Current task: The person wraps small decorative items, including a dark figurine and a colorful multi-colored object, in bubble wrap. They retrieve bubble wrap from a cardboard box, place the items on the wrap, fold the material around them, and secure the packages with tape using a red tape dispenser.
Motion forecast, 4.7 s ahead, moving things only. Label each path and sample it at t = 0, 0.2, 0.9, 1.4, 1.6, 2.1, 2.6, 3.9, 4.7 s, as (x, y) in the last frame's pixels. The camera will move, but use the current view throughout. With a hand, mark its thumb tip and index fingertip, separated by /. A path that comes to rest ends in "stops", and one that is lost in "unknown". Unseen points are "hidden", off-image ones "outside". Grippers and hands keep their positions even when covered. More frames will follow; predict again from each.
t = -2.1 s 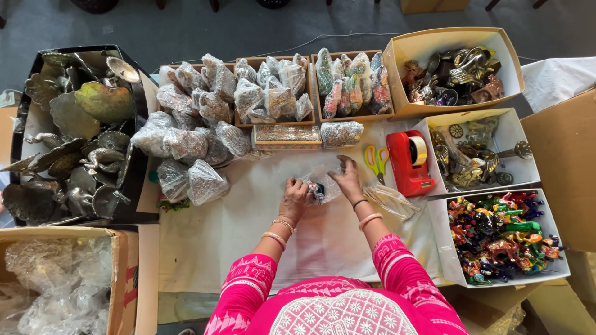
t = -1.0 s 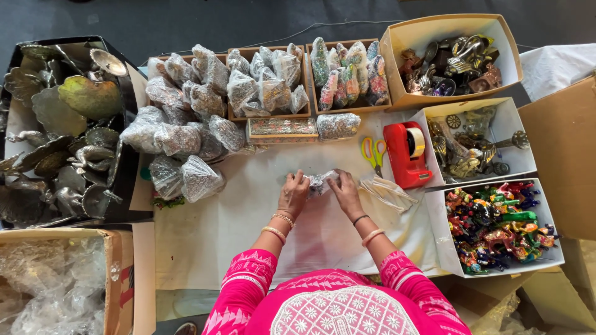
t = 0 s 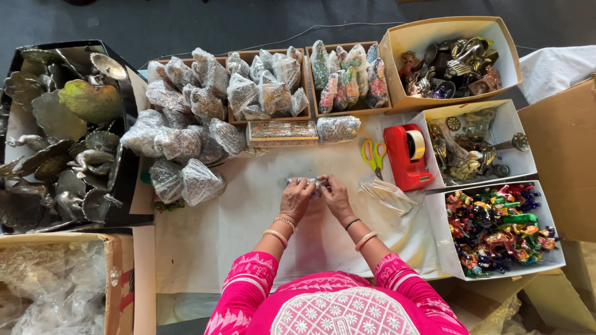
strip of clear tape: hidden hidden hidden hidden hidden hidden hidden (428, 180) (348, 195)
right hand: (320, 187)/(320, 181) (314, 188)/(313, 181) (315, 186)/(315, 176) (331, 183)/(333, 169) (322, 185)/(323, 181) (317, 188)/(317, 185) (353, 185)/(348, 177) (430, 180)/(438, 177) (347, 194)/(349, 194)

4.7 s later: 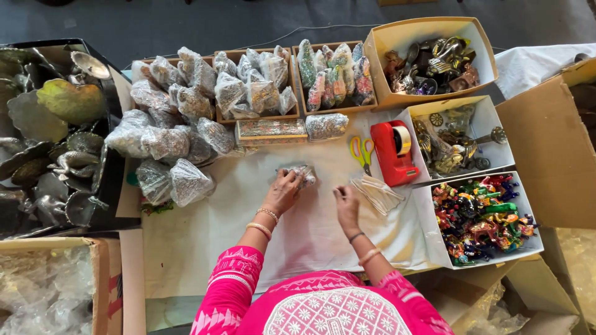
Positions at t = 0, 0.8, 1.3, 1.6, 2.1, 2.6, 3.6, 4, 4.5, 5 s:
strip of clear tape: (336, 190) (307, 171) hidden hidden hidden hidden hidden hidden hidden hidden
left hand: (295, 192)/(303, 174) (296, 191)/(300, 177) (297, 191)/(301, 177) (296, 193)/(301, 178) (279, 181)/(279, 166) (282, 176)/(282, 173) (288, 184)/(289, 177) (288, 186)/(288, 178) (293, 199)/(291, 179) (292, 199)/(290, 178)
right hand: (335, 189)/(337, 189) (305, 175)/(312, 169) (305, 177)/(308, 168) (312, 174)/(314, 168) (300, 182)/(295, 172) (301, 186)/(295, 174) (298, 182)/(294, 174) (297, 181)/(296, 176) (304, 190)/(294, 177) (300, 192)/(298, 179)

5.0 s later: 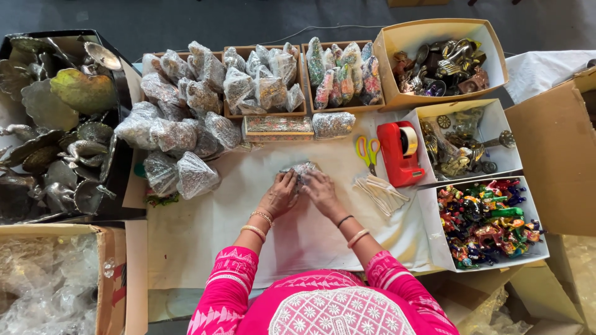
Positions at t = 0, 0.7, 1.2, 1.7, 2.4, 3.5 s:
strip of clear tape: hidden hidden (416, 156) (418, 182) (327, 176) hidden
right hand: (305, 188)/(303, 175) (420, 165)/(423, 161) (419, 160)/(421, 161) (416, 179)/(418, 181) (327, 177)/(330, 173) (301, 172)/(301, 166)

